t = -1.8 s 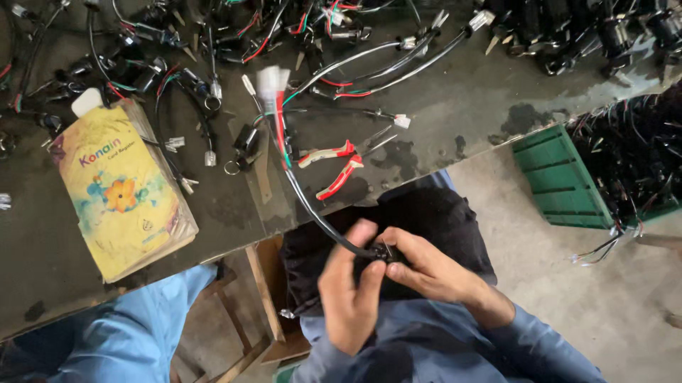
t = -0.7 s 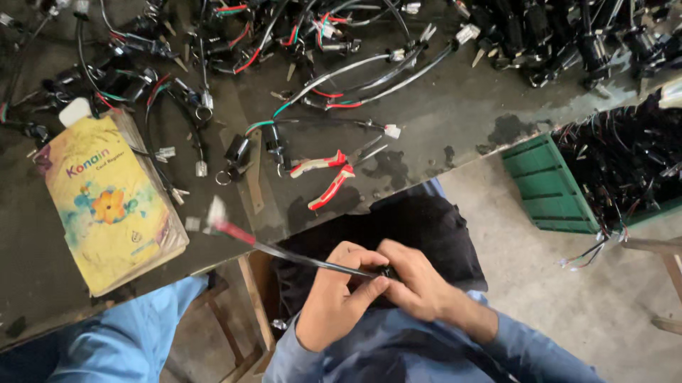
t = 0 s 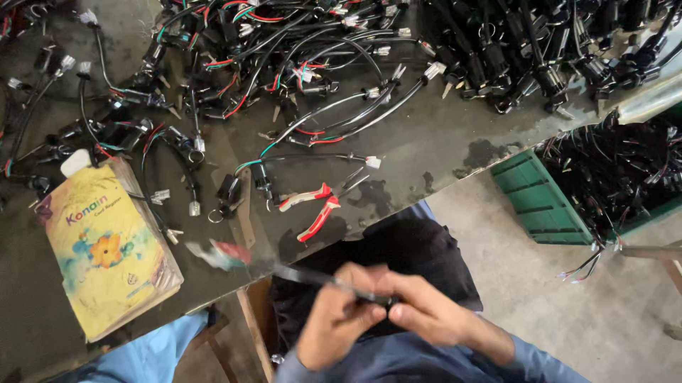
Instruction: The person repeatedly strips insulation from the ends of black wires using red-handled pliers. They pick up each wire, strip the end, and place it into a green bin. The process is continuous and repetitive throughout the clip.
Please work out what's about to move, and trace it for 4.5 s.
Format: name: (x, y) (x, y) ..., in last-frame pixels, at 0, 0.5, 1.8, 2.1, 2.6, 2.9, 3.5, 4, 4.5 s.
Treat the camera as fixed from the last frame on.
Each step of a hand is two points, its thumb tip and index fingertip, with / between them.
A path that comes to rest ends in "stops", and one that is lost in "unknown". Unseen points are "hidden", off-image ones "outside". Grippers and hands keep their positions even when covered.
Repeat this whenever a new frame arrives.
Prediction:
red-handled pliers: (327, 198) (346, 288) (365, 288) (366, 287) (370, 289) (372, 284) (369, 291) (329, 195) (329, 195)
black ignition switch with cable: (314, 278) (359, 226) (340, 236) (340, 238) (341, 237) (337, 235) (335, 249) hidden hidden
black ignition switch with cable: (286, 157) (286, 157) (286, 157) (286, 157) (286, 157) (286, 157) (286, 157) (286, 157) (370, 289)
left hand: (384, 312)/(378, 292) (358, 311)/(351, 285) (369, 295)/(357, 287) (367, 297)/(356, 286) (381, 301)/(368, 297) (386, 293)/(374, 290) (379, 301)/(367, 293) (313, 193)/(308, 169) (356, 303)/(349, 290)
right hand: (395, 313)/(377, 298) (397, 282)/(392, 267) (383, 280)/(376, 259) (384, 278)/(378, 257) (393, 277)/(386, 249) (382, 278)/(384, 255) (374, 285)/(381, 265) (406, 248)/(420, 223) (389, 277)/(383, 269)

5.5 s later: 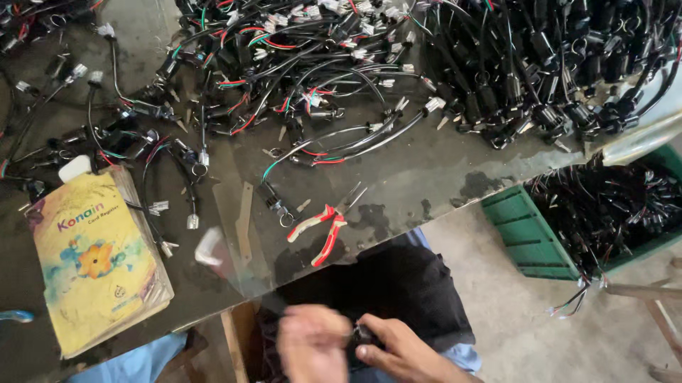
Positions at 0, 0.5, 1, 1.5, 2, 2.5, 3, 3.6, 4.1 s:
red-handled pliers: (332, 217) (332, 217) (332, 217) (332, 217) (332, 217) (332, 217) (343, 215) (379, 316) (369, 315)
black ignition switch with cable: (275, 303) (321, 281) (309, 286) (312, 275) (315, 285) (320, 291) (375, 248) (348, 282) (342, 263)
left hand: (296, 324)/(317, 334) (356, 317)/(346, 298) (361, 324)/(350, 303) (356, 312)/(344, 291) (369, 316)/(363, 297) (367, 326)/(370, 308) (361, 244)/(338, 209) (387, 323)/(383, 302) (368, 324)/(360, 316)
right hand: (356, 352)/(367, 343) (365, 330)/(362, 310) (373, 337)/(366, 313) (366, 326)/(360, 306) (377, 325)/(375, 307) (376, 323)/(381, 313) (394, 305)/(395, 283) (399, 320)/(385, 294) (388, 305)/(382, 287)

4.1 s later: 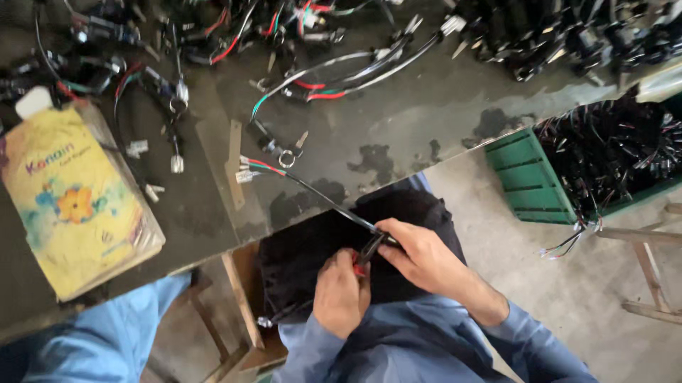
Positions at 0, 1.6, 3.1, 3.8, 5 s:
red-handled pliers: (363, 259) (353, 224) (326, 133) stops
black ignition switch with cable: (336, 207) (530, 97) hidden hidden hidden
black ignition switch with cable: (279, 87) (279, 87) (281, 250) (297, 221) (321, 211)
left hand: (362, 268)/(354, 260) (361, 236)/(345, 221) (295, 274)/(319, 275) (347, 254)/(337, 234) (377, 258)/(368, 225)
right hand: (383, 251)/(377, 232) (500, 149)/(518, 133) (358, 288)/(351, 269) (364, 264)/(360, 237) (391, 266)/(383, 244)

